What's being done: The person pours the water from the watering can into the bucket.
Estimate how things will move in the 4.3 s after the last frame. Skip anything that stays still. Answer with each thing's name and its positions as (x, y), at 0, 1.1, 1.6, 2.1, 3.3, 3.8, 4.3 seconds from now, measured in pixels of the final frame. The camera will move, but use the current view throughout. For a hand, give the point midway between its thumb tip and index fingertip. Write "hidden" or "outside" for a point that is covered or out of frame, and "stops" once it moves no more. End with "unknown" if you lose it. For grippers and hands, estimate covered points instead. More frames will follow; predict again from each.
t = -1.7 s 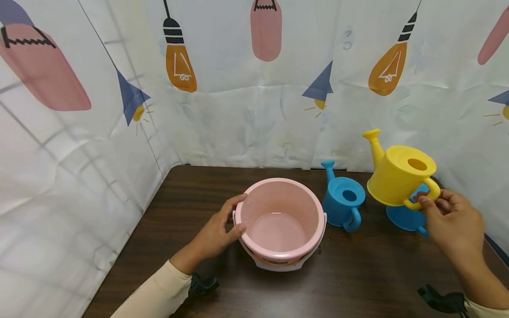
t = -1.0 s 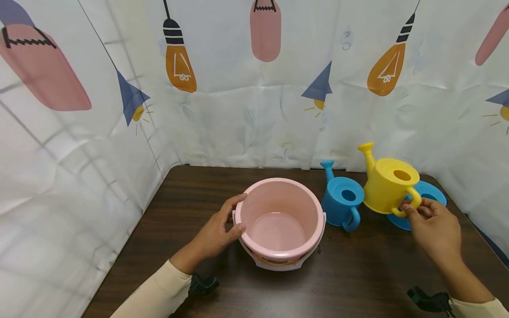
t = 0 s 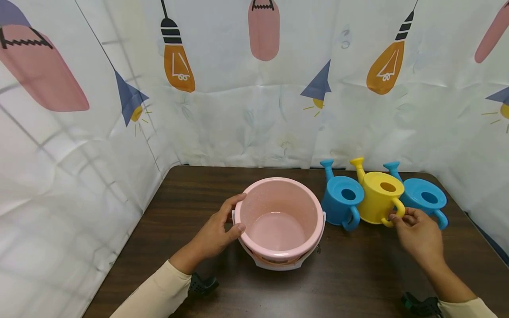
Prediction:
large blue watering can: (421, 199) (421, 199) (421, 199) (421, 199) (420, 202) (436, 188) (441, 181)
right hand: (395, 215) (411, 217) (442, 218) (444, 222) (441, 224) (464, 209) (469, 199)

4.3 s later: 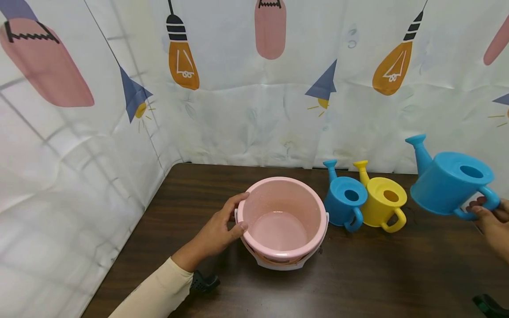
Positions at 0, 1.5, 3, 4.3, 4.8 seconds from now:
large blue watering can: (448, 184) (392, 195) (359, 217) (347, 212) (344, 211)
right hand: (475, 202) (426, 211) (397, 225) (385, 210) (382, 205)

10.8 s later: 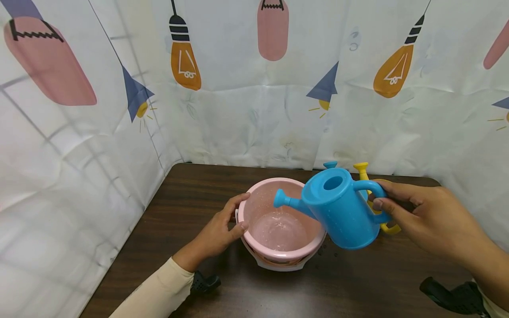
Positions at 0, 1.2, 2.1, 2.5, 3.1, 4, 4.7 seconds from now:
right hand: (373, 194) (372, 192) (372, 187) (372, 183) stops

